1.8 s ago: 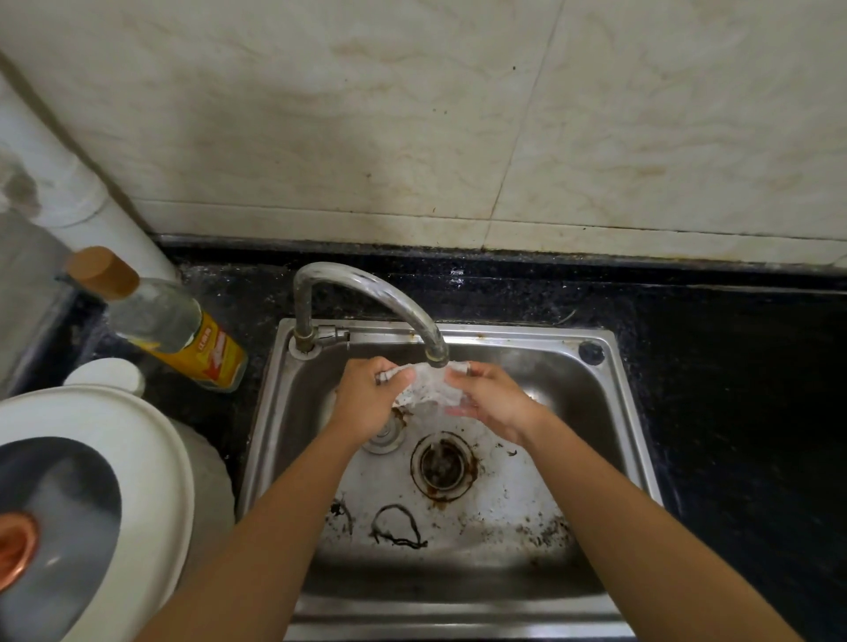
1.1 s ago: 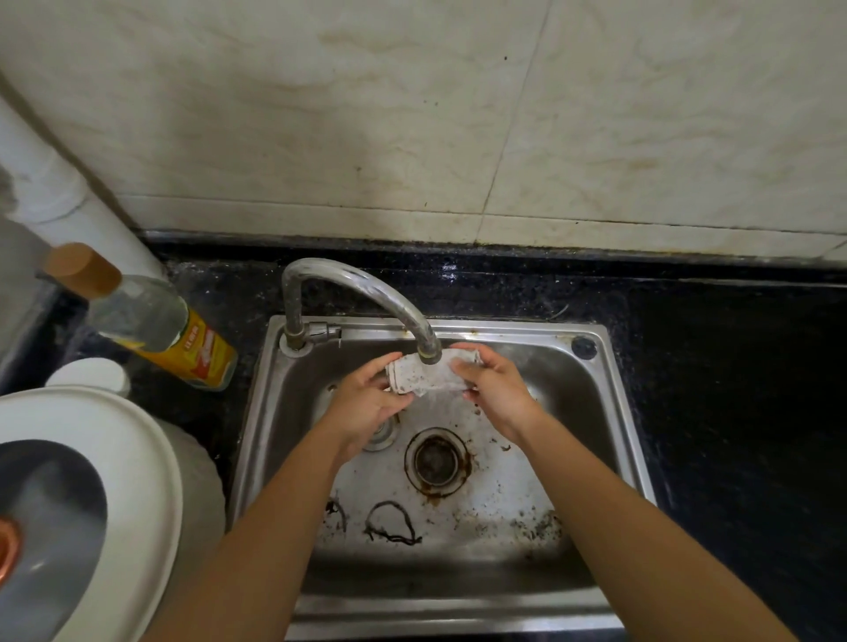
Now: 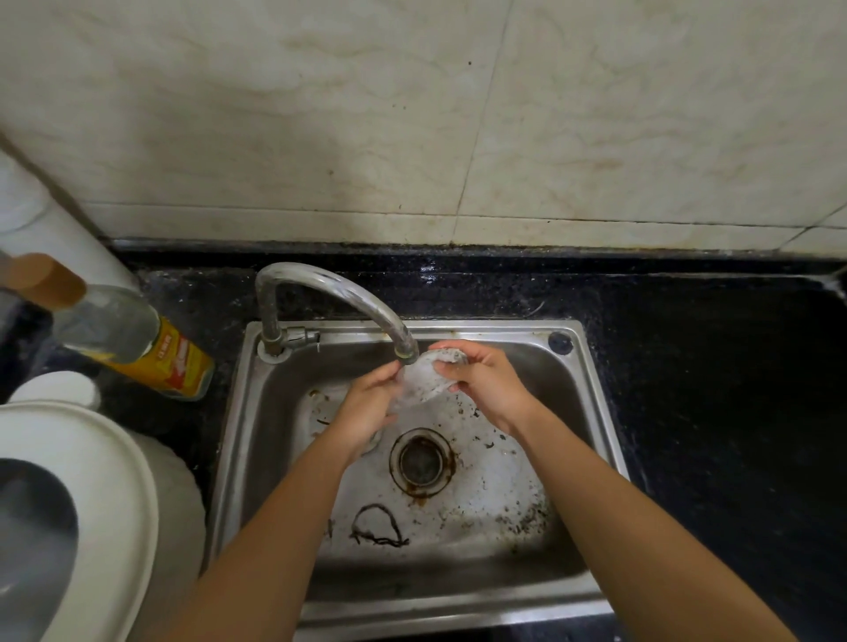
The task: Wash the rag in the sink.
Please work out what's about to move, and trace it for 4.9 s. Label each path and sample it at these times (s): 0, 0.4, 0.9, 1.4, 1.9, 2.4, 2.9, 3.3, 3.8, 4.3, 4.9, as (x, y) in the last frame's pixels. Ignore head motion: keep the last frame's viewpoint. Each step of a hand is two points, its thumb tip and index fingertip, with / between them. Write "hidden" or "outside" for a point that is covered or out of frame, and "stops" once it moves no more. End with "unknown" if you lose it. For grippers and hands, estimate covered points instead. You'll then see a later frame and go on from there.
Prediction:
white stained rag: (426, 376) (398, 397) (392, 395) (400, 384) (403, 386) (397, 380) (401, 381) (392, 381) (407, 384) (401, 375) (391, 380)
left hand: (403, 381)/(410, 365) (380, 386)/(377, 401) (381, 378)/(391, 391) (386, 380)/(387, 379) (389, 396)/(389, 365) (379, 349)/(393, 371) (384, 378)/(388, 355) (375, 339)/(387, 373) (400, 370)/(404, 356) (399, 363)/(396, 376) (381, 343)/(403, 370)
right hand: (434, 369)/(427, 349) (390, 385)/(400, 377) (392, 366)/(398, 387) (414, 387)/(405, 369) (408, 395)/(410, 364) (413, 357)/(403, 374) (419, 372)/(402, 354) (394, 361)/(384, 372) (424, 350)/(411, 378) (412, 351)/(412, 374) (396, 363)/(399, 361)

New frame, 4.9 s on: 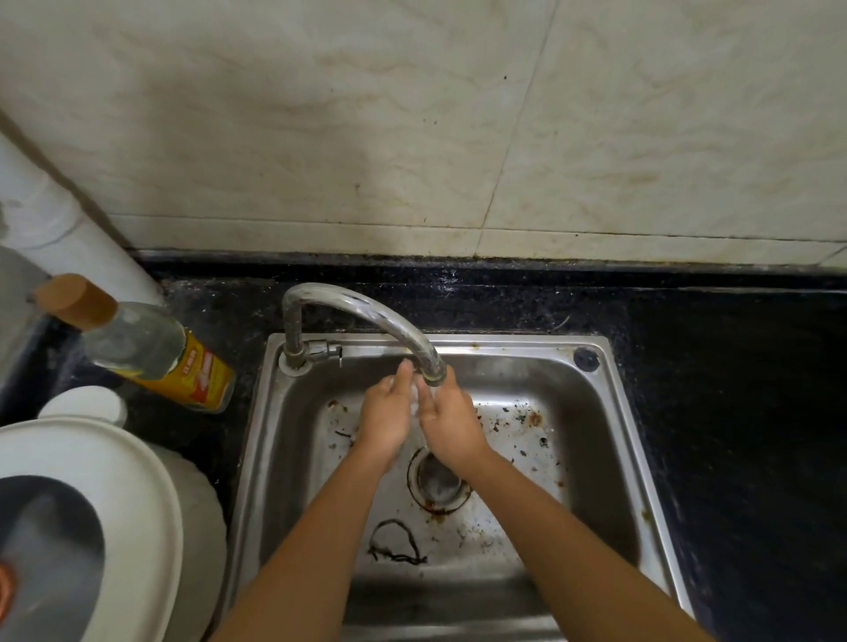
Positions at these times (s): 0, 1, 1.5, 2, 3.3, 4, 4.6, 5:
white stained rag: (414, 397) (412, 379) (406, 416) (418, 416) (415, 419) (423, 398) (416, 396) (407, 402)
left hand: (405, 359)/(426, 387) (411, 375)/(427, 376) (406, 359)/(425, 383) (412, 371)/(434, 386) (417, 377)/(435, 395) (407, 380)/(422, 388) (408, 363)/(427, 387) (368, 383)/(368, 383)
right hand: (420, 381)/(422, 378) (427, 379)/(430, 382) (404, 372)/(415, 415) (424, 380)/(431, 412) (417, 384)/(425, 418) (434, 403)/(423, 384) (422, 380)/(415, 398) (414, 389)/(427, 389)

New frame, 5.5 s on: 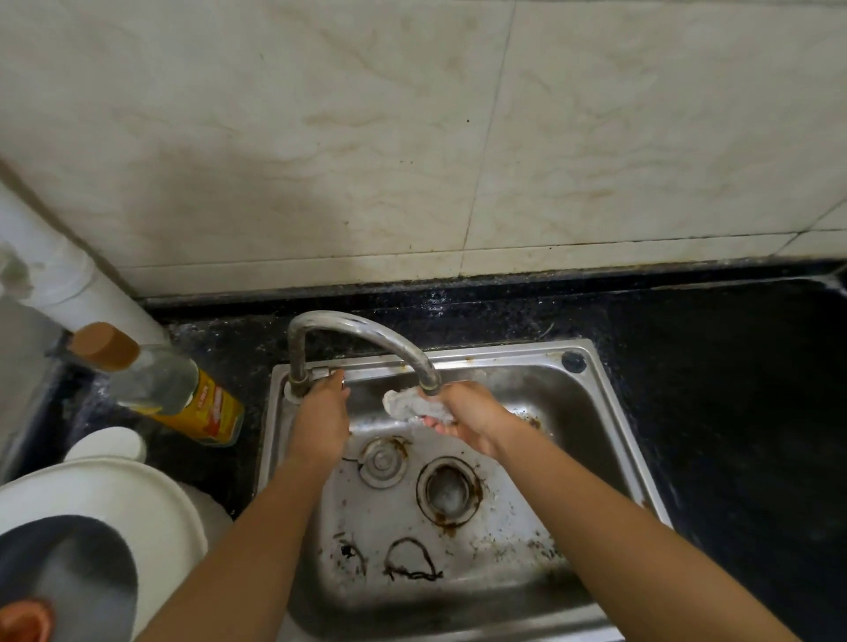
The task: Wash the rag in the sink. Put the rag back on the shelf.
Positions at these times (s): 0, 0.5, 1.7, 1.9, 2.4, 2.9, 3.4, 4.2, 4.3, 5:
white stained rag: (414, 406) (434, 420) (490, 441) (498, 395) (490, 370) (513, 403) (474, 337) (500, 362) (498, 364) (491, 336)
small metal faucet handle: (336, 375) (340, 367) (353, 434) (353, 434) (353, 434) (353, 434) (353, 434) hidden hidden hidden
left hand: (340, 390)/(338, 368) (351, 373)/(356, 401) (535, 474)/(524, 481) (529, 459)/(508, 462) (464, 342)/(445, 355) (569, 421)/(567, 442) (449, 331)/(434, 324) (484, 376)/(472, 363) (486, 382)/(466, 387) (453, 280)/(471, 310)
right hand: (420, 396)/(415, 401) (435, 406)/(431, 404) (505, 409)/(470, 380) (529, 366)/(525, 362) (473, 432)/(536, 433) (508, 328)/(509, 332) (466, 384)/(490, 392) (526, 352)/(516, 393) (522, 358)/(523, 382) (541, 358)/(540, 333)

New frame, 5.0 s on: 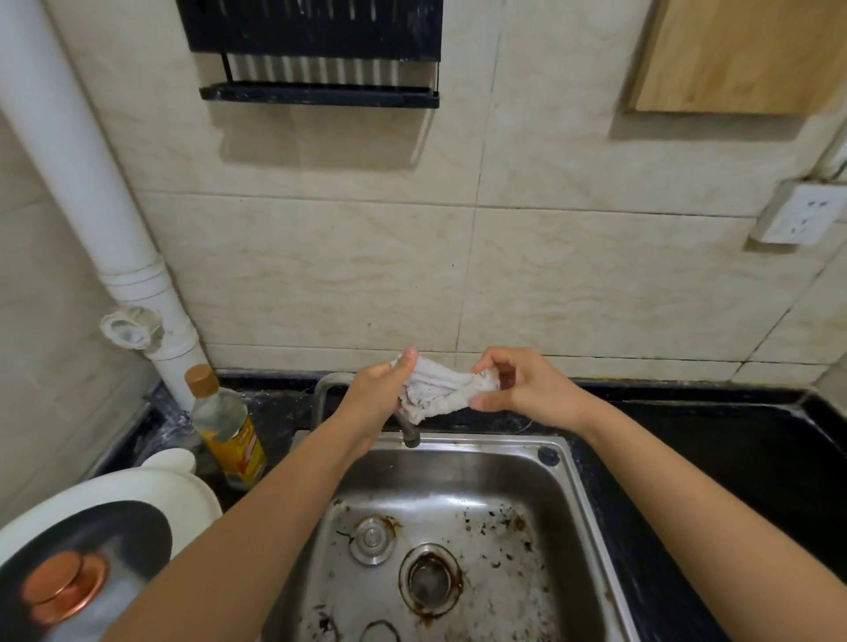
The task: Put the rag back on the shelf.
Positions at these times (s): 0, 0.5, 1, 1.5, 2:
white stained rag: (442, 388) (438, 379) (408, 305) (386, 147) (384, 89)
left hand: (419, 349)/(433, 373) (401, 334)/(421, 360) (380, 284)/(389, 288) (370, 145)/(359, 103) (334, 73)/(349, 57)
right hand: (472, 404)/(473, 387) (468, 421)/(454, 386) (447, 311)/(439, 293) (398, 115)/(387, 125) (422, 75)/(414, 75)

